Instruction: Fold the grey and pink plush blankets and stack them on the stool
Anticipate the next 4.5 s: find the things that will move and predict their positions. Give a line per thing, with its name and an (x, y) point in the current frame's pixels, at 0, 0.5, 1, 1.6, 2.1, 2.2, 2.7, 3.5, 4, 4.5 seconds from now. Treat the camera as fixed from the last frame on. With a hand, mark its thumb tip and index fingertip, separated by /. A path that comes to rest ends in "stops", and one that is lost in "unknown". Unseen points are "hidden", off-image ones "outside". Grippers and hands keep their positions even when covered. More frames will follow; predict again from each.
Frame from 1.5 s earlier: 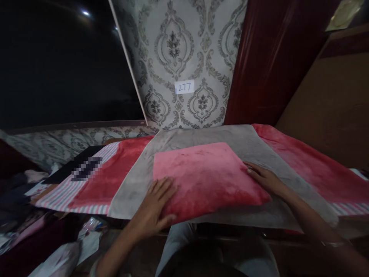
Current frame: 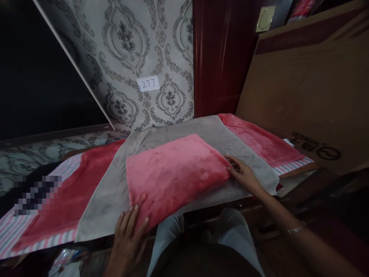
folded pink plush blanket: (172, 175) (174, 173) (176, 166) (185, 171) (184, 179) (184, 179) (181, 178) (185, 176) (183, 178) (181, 180)
left hand: (141, 229)/(149, 216) (138, 226)/(148, 215) (121, 198)/(123, 185) unknown
right hand: (228, 166)/(223, 157) (227, 178)/(219, 162) (226, 160)/(218, 150) (209, 124)/(209, 124) unknown

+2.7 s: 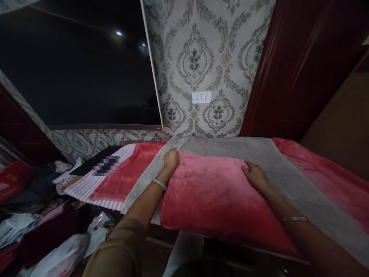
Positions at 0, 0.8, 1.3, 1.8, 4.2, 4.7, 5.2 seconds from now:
left hand: (176, 152)/(176, 153) (191, 157)/(188, 154) (191, 158)/(188, 161) (185, 157)/(187, 160) (176, 153)/(177, 159) (180, 154)/(179, 159) (174, 153)/(180, 161)

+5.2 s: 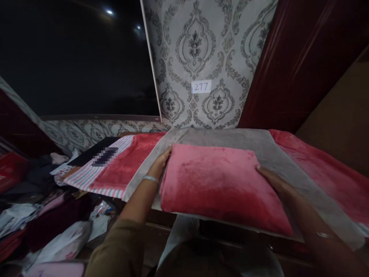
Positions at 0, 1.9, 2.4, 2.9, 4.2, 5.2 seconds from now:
folded pink plush blanket: (217, 182) (210, 175) (210, 174) (210, 174) (205, 168) (205, 172)
left hand: (172, 143)/(178, 152) (161, 167)/(161, 165) (161, 184)/(157, 181) (163, 180)/(161, 181) (160, 175)/(158, 179) (177, 182)/(174, 166)
right hand: (255, 167)/(245, 170) (250, 179)/(246, 175) unknown

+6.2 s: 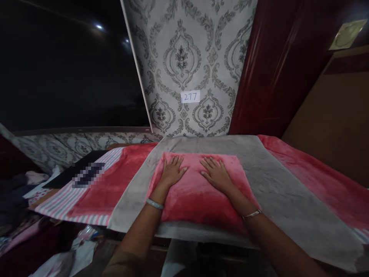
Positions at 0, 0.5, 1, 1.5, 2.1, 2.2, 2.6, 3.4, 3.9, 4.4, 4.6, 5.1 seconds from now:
left hand: (186, 168)/(182, 158) (175, 163)/(168, 157) (174, 162)/(167, 157) (175, 163)/(167, 157) (174, 163)/(167, 157) (175, 163)/(168, 157) (176, 163)/(168, 157) (171, 166)/(168, 160) (155, 189)/(155, 181) (155, 184)/(155, 182) (155, 182)/(157, 182) (154, 183)/(157, 185)
right hand: (202, 171)/(201, 161) (218, 165)/(221, 159) (201, 152)/(199, 152) (197, 155)/(198, 158) (203, 149)/(204, 156) (202, 150)/(202, 156) (220, 161)/(219, 158) (221, 162)/(221, 158) (219, 164)/(220, 159) (220, 175)/(220, 168) stops

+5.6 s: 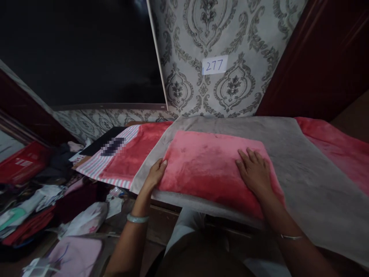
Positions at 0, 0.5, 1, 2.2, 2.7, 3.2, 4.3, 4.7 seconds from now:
left hand: (166, 161)/(168, 161) (179, 161)/(180, 152) (171, 163)/(174, 156) (169, 164)/(169, 166) (181, 168)/(179, 156) (192, 174)/(192, 157) (211, 201)/(224, 189) (210, 200)/(224, 190)
right hand: (238, 160)/(239, 152) (238, 160)/(239, 152) (238, 160)/(238, 152) (237, 160)/(239, 152) (236, 159)/(237, 151) (232, 187)/(229, 168) (215, 160)/(208, 149) (214, 145)/(212, 137)

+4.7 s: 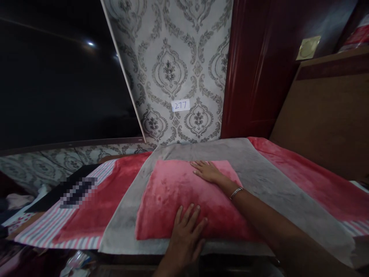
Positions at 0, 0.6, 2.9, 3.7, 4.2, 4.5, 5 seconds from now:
folded pink plush blanket: (194, 196) (194, 196) (198, 181) (202, 194) stops
left hand: (198, 237)/(208, 220) (190, 188)/(192, 177) (149, 148)/(149, 143) (145, 222)/(151, 217) (151, 215)/(147, 221) (167, 199)/(166, 186) (194, 207)/(191, 187)

